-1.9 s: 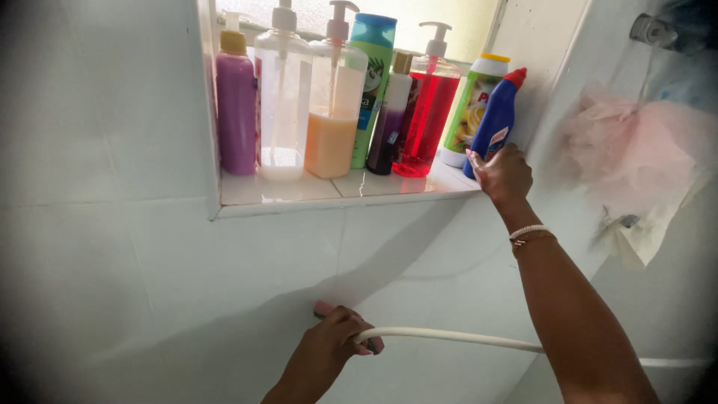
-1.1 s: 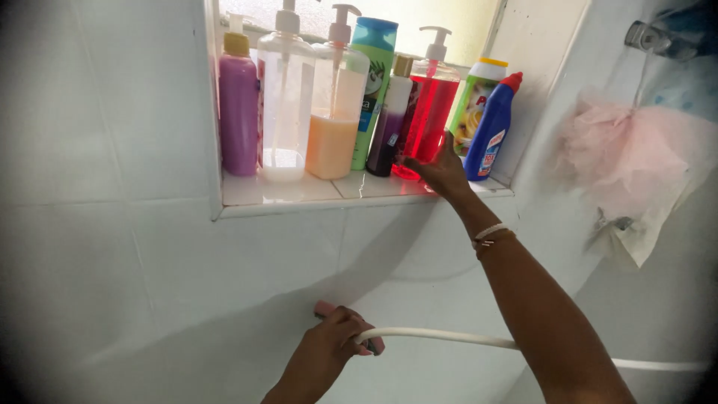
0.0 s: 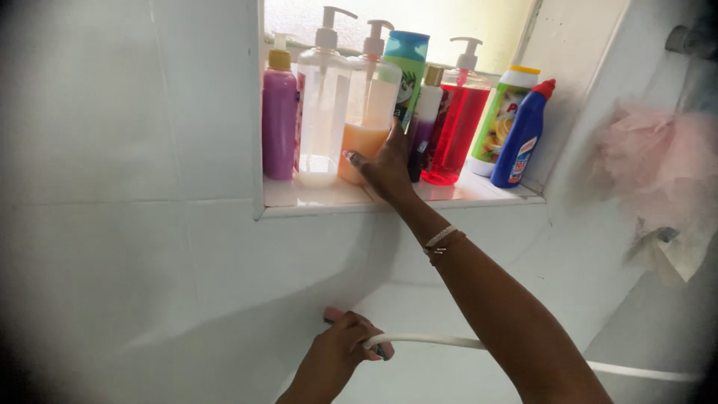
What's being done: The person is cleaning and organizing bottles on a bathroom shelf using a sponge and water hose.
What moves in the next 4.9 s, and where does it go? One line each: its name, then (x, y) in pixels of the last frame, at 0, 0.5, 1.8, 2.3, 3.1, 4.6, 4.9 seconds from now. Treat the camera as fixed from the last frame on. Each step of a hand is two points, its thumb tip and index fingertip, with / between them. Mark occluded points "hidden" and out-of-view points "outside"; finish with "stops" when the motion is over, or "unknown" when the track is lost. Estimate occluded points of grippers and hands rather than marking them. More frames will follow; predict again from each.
pink sponge: (355, 328) (352, 329) (356, 355) outside (581, 344) outside outside
white water hose: (471, 343) (461, 344) (525, 352) outside outside outside outside
pump bottle of peach soap: (368, 119) (385, 138) stops
left hand: (373, 349)/(381, 339) (369, 347)/(377, 340) (368, 377)/(371, 370) outside (611, 397)/(616, 379) outside outside
right hand: (347, 152)/(397, 114) (353, 147)/(385, 109) (389, 375)/(387, 367) outside outside outside outside

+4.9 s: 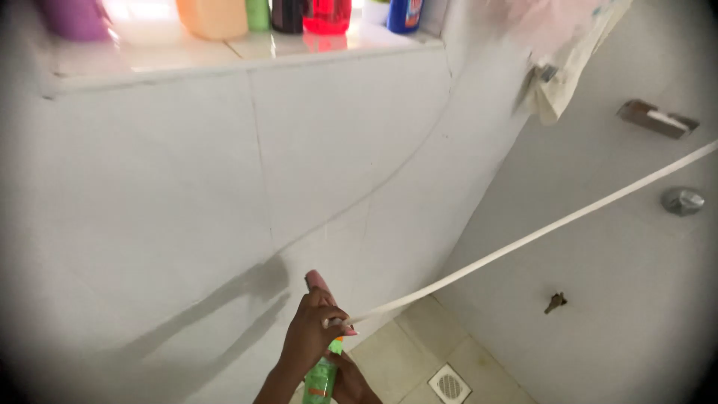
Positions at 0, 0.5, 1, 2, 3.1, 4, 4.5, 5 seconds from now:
pink sponge: (323, 294) (340, 295) (343, 280) (292, 264) (238, 253) (243, 246) hidden hidden
white water hose: (533, 236) (570, 234) (590, 234) (532, 215) (385, 245) (361, 258) hidden hidden
pump bottle of red soap: (326, 16) (326, 16) (326, 16) (326, 16) (326, 16) (326, 16) (326, 16) outside
green bottle with orange cap: (322, 373) (336, 388) (336, 392) (289, 371) outside outside outside outside
left hand: (346, 331)/(344, 319) (368, 342)/(359, 329) (372, 329)/(360, 304) (317, 307)/(298, 271) (271, 294)/(257, 284) (265, 280)/(259, 275) unknown
right hand: (326, 350)/(316, 342) (339, 342)/(321, 342) (329, 350)/(316, 342) (281, 335)/(300, 299) outside (336, 7)/(340, 4) outside outside

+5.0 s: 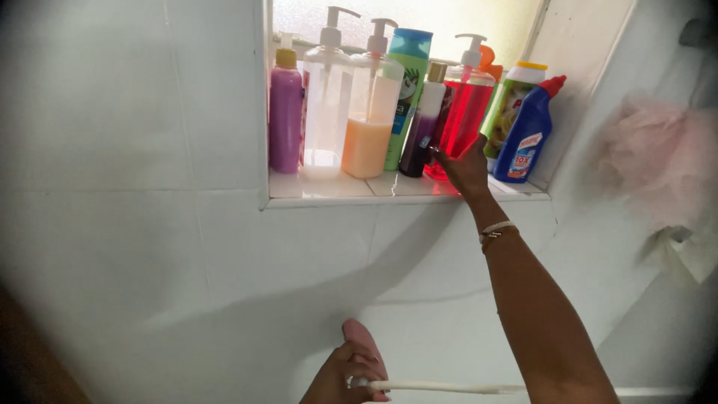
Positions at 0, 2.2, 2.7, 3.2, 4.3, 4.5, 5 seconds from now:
pink sponge: hidden hidden hidden (378, 334) (428, 298) (429, 302) (434, 310)
white water hose: hidden hidden hidden (485, 366) (517, 333) (516, 339) (515, 350)
pump bottle of red soap: (460, 121) (458, 94) stops
green shampoo bottle with blue cap: (406, 97) (416, 79) (434, 84) (431, 94) (490, 103) (473, 106) (473, 102)
right hand: (435, 152)/(478, 132) (418, 28)/outside (443, 54)/(481, 43) (420, 75)/(447, 64) (474, 67)/(483, 67) (454, 96)/(473, 92) (443, 145)/(464, 118)

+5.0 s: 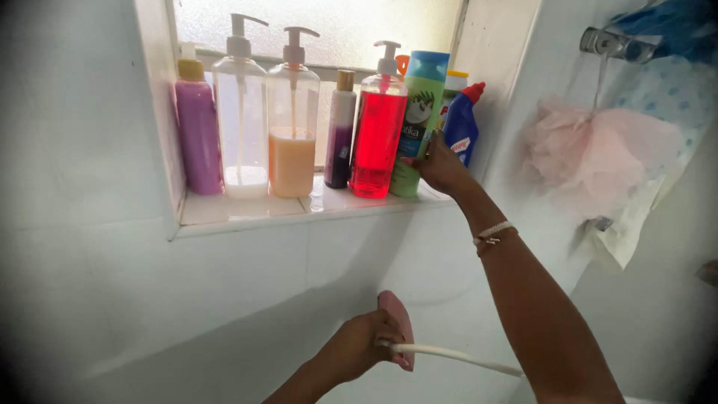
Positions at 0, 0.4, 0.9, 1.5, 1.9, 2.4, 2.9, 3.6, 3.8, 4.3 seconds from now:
pink sponge: (398, 325) (393, 326) (387, 322) (383, 327) (382, 327) (381, 328) (380, 329) (377, 328) (373, 330) (364, 332)
white water hose: (477, 361) (481, 357) (468, 351) (454, 355) (444, 354) (448, 353) (452, 355) (430, 347) (423, 347) (420, 348)
pump bottle of red soap: (377, 138) (377, 138) (377, 138) (377, 138) (377, 138) (377, 138) (376, 126) (362, 105) stops
green shampoo bottle with blue cap: (417, 123) (413, 119) (409, 102) stops
green bottle with orange cap: (402, 70) (402, 70) (402, 70) (438, 124) (450, 117) (409, 111) stops
purple-white bottle with gold cap: (340, 132) (340, 132) (340, 132) (340, 132) (340, 132) (340, 132) (340, 132) (340, 112) (347, 115) (346, 116)
left hand: (395, 357)/(400, 349) (393, 354)/(392, 346) (391, 354)/(389, 344) (383, 352)/(384, 348) (382, 353)/(382, 349) (382, 358)/(384, 354) (382, 358)/(383, 356) (380, 358)/(377, 351) (376, 359)/(371, 348) (369, 358)/(367, 356)
right hand: (402, 157)/(422, 129) (393, 166)/(414, 130) (389, 163)/(404, 147) (435, 92)/(461, 52) (452, 86)/(469, 63) (431, 106)/(457, 100) (378, 167)/(395, 166) (309, 135)/(341, 113) (303, 135)/(345, 117) (310, 150)/(342, 113)

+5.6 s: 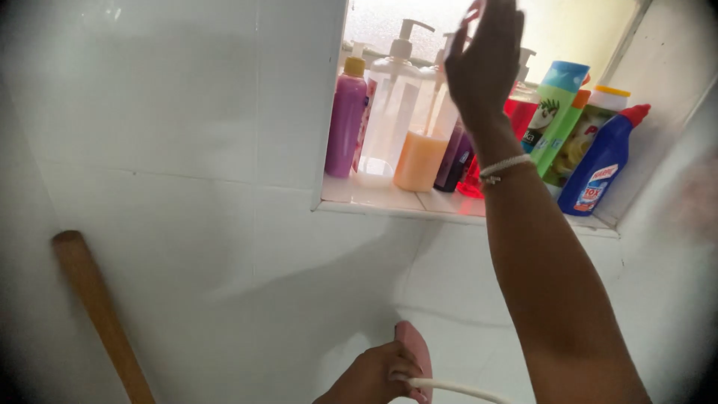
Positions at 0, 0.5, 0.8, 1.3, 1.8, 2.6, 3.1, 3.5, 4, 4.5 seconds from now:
pink sponge: (415, 356) (421, 356) (425, 361) (403, 346) (409, 351) (407, 347) (407, 349) (403, 351) (396, 349) (401, 352)
pump bottle of peach soap: (429, 130) (429, 130) (429, 130) (429, 130) (429, 130) (455, 122) (457, 121) (441, 122) (448, 121) (455, 127)
purple-white bottle with gold cap: (457, 151) (488, 145) (498, 157) (361, 126) (360, 119) stops
left hand: (413, 394)/(410, 385) (417, 392)/(420, 382) (419, 397)/(421, 386) (402, 377)/(403, 371) (407, 385)/(407, 375) (403, 384)/(405, 373) (404, 385)/(408, 374) (400, 381)/(401, 366) (397, 387)/(398, 376) (399, 384)/(401, 374)
right hand: (466, 19)/outside (509, 92)/(518, 78) (520, 90)/(536, 69) (365, 42)/(388, 30) (448, 40)/(478, 3) (440, 88)/(504, 34) (443, 106)/(492, 61) (444, 69)/(503, 49) (457, 49)/(477, 39) (521, 56)/(581, 19)

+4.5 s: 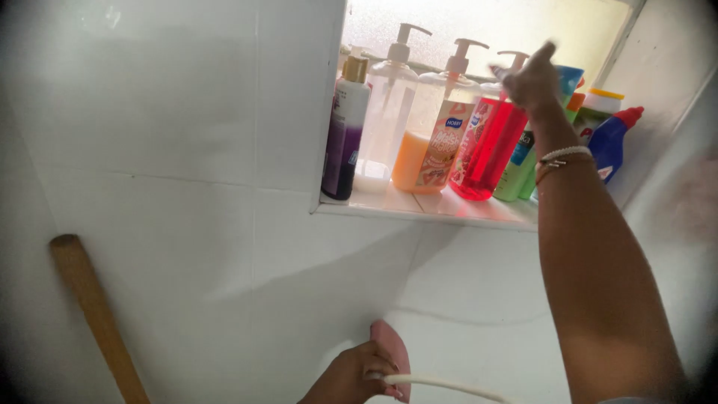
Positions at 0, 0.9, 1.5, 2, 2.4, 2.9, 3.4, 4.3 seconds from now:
white water hose: (447, 385) (442, 392) (447, 391) (449, 394) (442, 383) (420, 381) (442, 396) (446, 396)
pump bottle of red soap: (490, 141) (505, 147) (506, 152) (493, 152) stops
left hand: (391, 388)/(392, 377) (390, 393)/(392, 380) (390, 395)/(394, 385) (396, 397)/(399, 388) (392, 387)/(397, 376) (382, 381)/(386, 373) (396, 396)/(401, 383) (398, 400)/(400, 394)
right hand: (501, 69)/(554, 36) (548, 82)/(577, 47) (533, 66)/(547, 46) (525, 73)/(566, 35) (422, 10)/outside (429, 31)/outside (476, 96)/(522, 27) (431, 133)/(438, 71)

